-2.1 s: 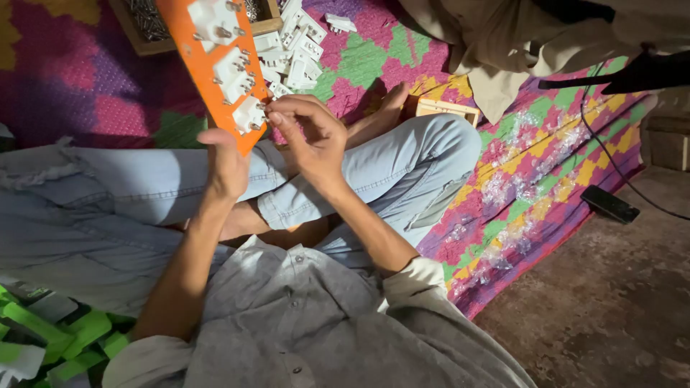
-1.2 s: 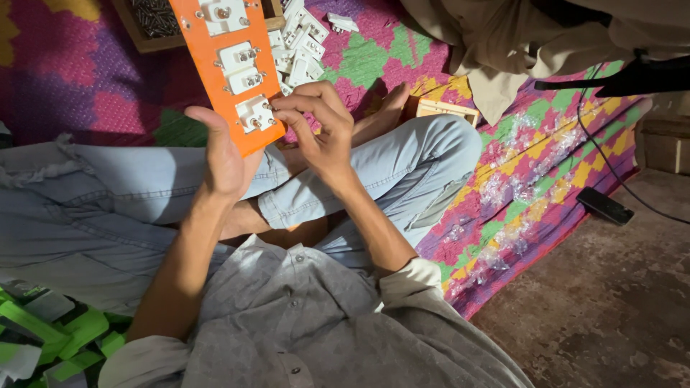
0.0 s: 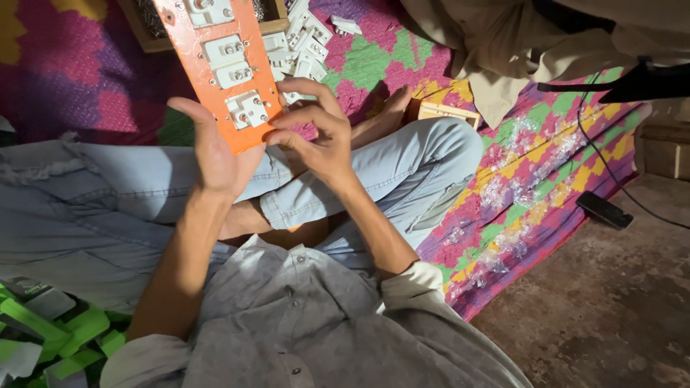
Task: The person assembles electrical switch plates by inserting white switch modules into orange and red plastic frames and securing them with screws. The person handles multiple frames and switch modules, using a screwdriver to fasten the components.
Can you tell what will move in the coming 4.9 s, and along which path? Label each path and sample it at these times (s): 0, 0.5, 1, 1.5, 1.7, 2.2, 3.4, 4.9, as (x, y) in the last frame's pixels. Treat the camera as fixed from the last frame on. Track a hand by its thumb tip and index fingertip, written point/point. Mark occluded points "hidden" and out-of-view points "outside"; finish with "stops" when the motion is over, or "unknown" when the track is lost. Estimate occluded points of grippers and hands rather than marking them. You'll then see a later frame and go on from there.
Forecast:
orange switch plate with white modules: (223, 56) (221, 57) (218, 55) (214, 55) (212, 54) (212, 54) (276, 63) (128, 23)
left hand: (171, 105)/(246, 68) (158, 100)/(243, 69) (159, 100)/(232, 62) (158, 98)/(227, 59) (157, 97)/(230, 62) (154, 93)/(231, 61) (283, 112)/(232, 88) (184, 70)/(132, 47)
right hand: (268, 136)/(274, 117) (263, 141)/(268, 108) (266, 143)/(277, 97) (263, 141)/(280, 108) (263, 143)/(285, 118) (259, 141)/(268, 108) (293, 98)/(297, 60) (177, 12)/outside

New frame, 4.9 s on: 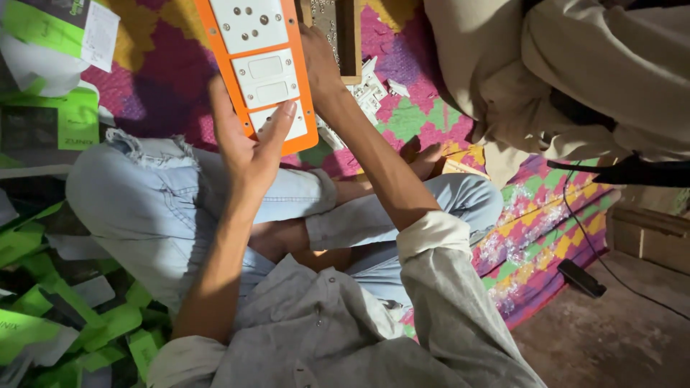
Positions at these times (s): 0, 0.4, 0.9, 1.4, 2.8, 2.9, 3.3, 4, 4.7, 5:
orange switch plate with white modules: (260, 63) (268, 67) (277, 70) (293, 76) (311, 89) (310, 89) (272, 79) (281, 83) (285, 79) (291, 83)
left hand: (290, 104)/(255, 80) (295, 111)/(257, 78) (300, 111)/(264, 76) (312, 114)/(281, 82) (326, 125)/(297, 90) (325, 124)/(295, 90) (293, 107)/(256, 75) (300, 111)/(264, 79) (305, 112)/(270, 81) (310, 116)/(275, 84)
right hand: (268, 55)/(268, 40) (290, 49)/(292, 33) (343, 103)/(341, 96) (358, 132)/(356, 121) (341, 144)/(349, 132) (349, 142)/(357, 131) (352, 139)/(354, 132) (301, 145)/(297, 135) (341, 129)/(336, 119) (329, 137)/(323, 128)

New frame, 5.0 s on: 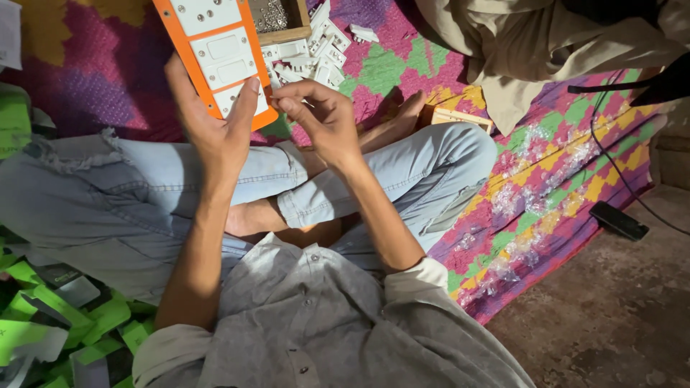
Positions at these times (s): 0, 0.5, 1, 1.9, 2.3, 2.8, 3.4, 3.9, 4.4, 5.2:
orange switch plate with white modules: (220, 47) (232, 49) (224, 44) (295, 112) (296, 122) (176, 66) (186, 71) (194, 74) (191, 74) (250, 89)
left hand: (254, 83)/(200, 51) (262, 85)/(215, 55) (253, 84)/(209, 55) (329, 149)/(332, 102) (337, 154)/(329, 102) (124, 67)/(188, 29) (119, 62)/(187, 21) (128, 63)/(199, 24) (121, 64)/(191, 22) (199, 65)/(266, 61)
right hand: (284, 103)/(277, 94) (277, 106)/(274, 95) (280, 106)/(276, 99) (350, 77)/(345, 83) (352, 81)/(345, 91) (314, 54)/(314, 46) (282, 3)/outside outside outside (308, 48)/(309, 47)

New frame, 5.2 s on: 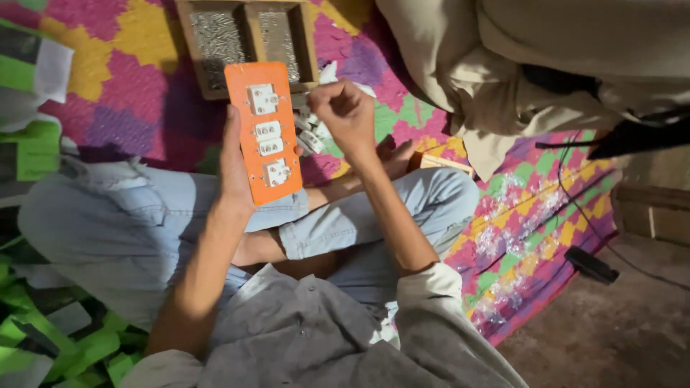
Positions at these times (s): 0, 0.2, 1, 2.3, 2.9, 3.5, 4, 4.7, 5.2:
orange switch plate with white modules: (265, 129) (283, 141) (283, 144) (288, 148) (294, 154) stops
left hand: (225, 107)/(281, 107) (249, 115)/(297, 120) (250, 119)/(296, 126) (257, 123)/(301, 127) (267, 131)/(303, 134) (267, 131)/(306, 138) (263, 126)/(308, 134) stops
right hand: (317, 98)/(318, 98) (322, 127)/(324, 124) (330, 126)/(326, 119) (323, 137)/(325, 126) (320, 134)/(320, 123) (322, 134)/(327, 128) (317, 137)/(321, 124) (317, 136)/(324, 127) (318, 136)/(323, 117)

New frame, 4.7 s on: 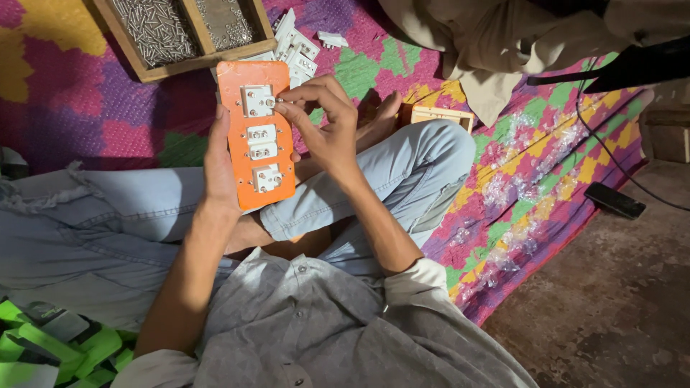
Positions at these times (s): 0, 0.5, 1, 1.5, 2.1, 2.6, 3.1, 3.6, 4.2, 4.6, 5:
right hand: (279, 107)/(285, 95) (279, 107)/(281, 83) (282, 104)/(283, 93) (281, 109)/(287, 95) (294, 103)/(296, 93) (301, 95)/(296, 79) (285, 104)/(281, 87) (284, 105)/(281, 90) (281, 107)/(282, 93) (285, 107)/(290, 97) (282, 107)/(287, 92)

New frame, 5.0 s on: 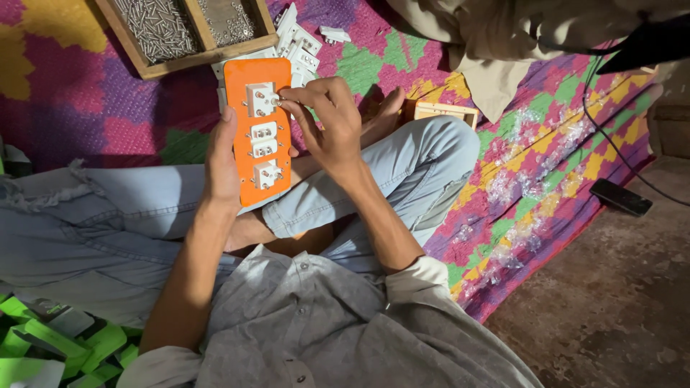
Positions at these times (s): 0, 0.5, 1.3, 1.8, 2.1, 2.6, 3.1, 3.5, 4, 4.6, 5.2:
orange switch plate with white modules: (261, 131) (263, 133) (265, 137) (241, 125) (241, 125) (240, 125) (241, 127) (241, 128) (199, 123) (175, 137) (241, 150)
left hand: (222, 109)/(273, 105) (223, 108)/(274, 106) (223, 111)/(281, 113) (187, 105)/(252, 92) (184, 102)/(250, 89) (181, 103)/(251, 90) (185, 105)/(254, 95) (186, 105)/(255, 95) (144, 106)/(190, 81) (117, 119)/(167, 87) (196, 131)/(248, 103)
right hand: (283, 104)/(289, 89) (284, 104)/(291, 92) (282, 113)/(295, 100) (272, 130)/(277, 93) (265, 132)/(273, 103) (267, 131)/(270, 109) (267, 131)/(266, 91) (267, 131)/(272, 99) (247, 128)/(252, 97) (404, 91)/(424, 76) (463, 125)/(472, 117)

